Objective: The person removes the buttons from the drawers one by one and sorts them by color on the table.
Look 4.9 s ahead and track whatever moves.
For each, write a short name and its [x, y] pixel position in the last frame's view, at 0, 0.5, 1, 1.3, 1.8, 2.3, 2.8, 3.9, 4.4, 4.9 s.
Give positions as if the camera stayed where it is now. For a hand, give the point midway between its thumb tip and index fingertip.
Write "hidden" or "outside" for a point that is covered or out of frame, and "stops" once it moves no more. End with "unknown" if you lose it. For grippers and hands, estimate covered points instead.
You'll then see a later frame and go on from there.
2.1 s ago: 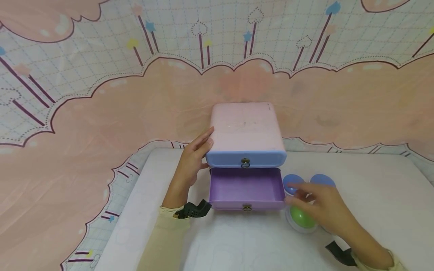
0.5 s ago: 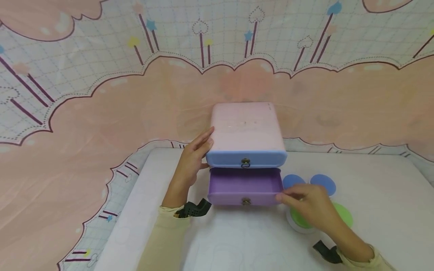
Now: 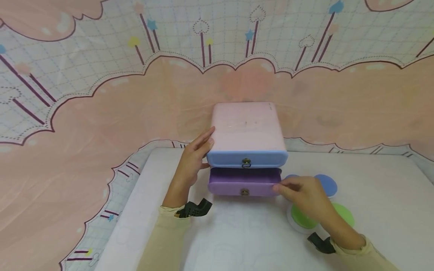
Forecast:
purple drawer with ring pull: [245, 183] [245, 181] [245, 180] [245, 180] [245, 180] [245, 179] [245, 176] stops
right hand: [269, 190] [269, 183] [271, 177] [260, 189] [242, 195] [238, 193] [239, 188] [238, 183] [240, 186] [245, 190]

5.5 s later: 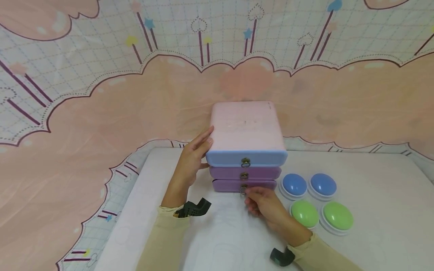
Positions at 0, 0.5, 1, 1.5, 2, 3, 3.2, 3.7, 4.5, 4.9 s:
purple drawer with ring pull: [245, 186] [245, 187] [244, 191] [245, 194] [245, 198] stops
right hand: [241, 193] [240, 196] [239, 203] [240, 211] [240, 218] [242, 230] [246, 231] [256, 212] [253, 195] [247, 195]

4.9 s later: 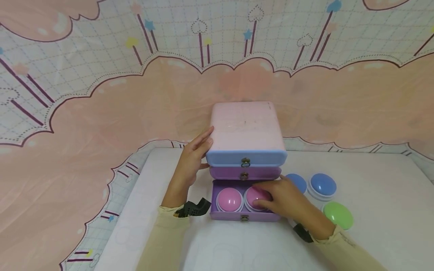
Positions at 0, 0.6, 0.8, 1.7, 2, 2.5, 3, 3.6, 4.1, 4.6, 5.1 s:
pink dome button: [258, 199] [257, 198] [257, 198] [258, 198] [259, 197] [263, 196] [271, 196] [291, 202] [305, 216] [317, 234] [321, 246]
right hand: [248, 195] [246, 199] [246, 199] [248, 196] [250, 196] [254, 195] [262, 194] [281, 199] [294, 214] [303, 231] [306, 246]

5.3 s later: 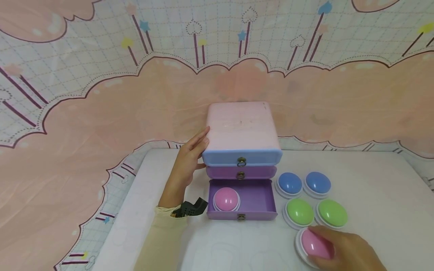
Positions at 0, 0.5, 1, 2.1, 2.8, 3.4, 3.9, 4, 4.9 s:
right hand: [301, 246] [301, 248] [298, 249] [288, 223] [241, 195] [221, 195] [214, 198] [215, 199] [221, 198]

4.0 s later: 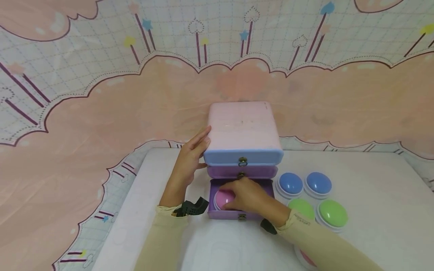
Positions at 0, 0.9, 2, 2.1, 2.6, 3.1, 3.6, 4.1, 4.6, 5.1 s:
pink dome button: [227, 199] [232, 197] [247, 195] [249, 194] [261, 194] [290, 199] [326, 215] [342, 235] [351, 246] [353, 248]
right hand: [216, 198] [222, 197] [236, 194] [238, 193] [250, 192] [281, 198] [316, 214] [332, 237] [340, 247] [342, 251]

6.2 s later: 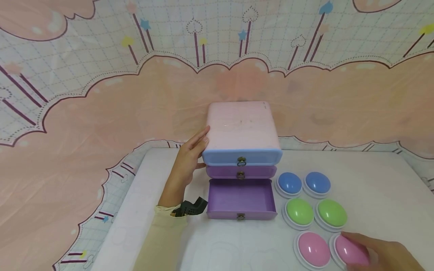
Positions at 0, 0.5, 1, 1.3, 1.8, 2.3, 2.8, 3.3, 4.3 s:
purple drawer with ring pull: [241, 199] [241, 199] [241, 199] [241, 199] [241, 199] [241, 199] [241, 197] [240, 191] [240, 190]
right hand: [336, 254] [338, 255] [313, 219] [282, 208] [262, 210] [263, 216] [264, 207] [259, 194] [233, 204]

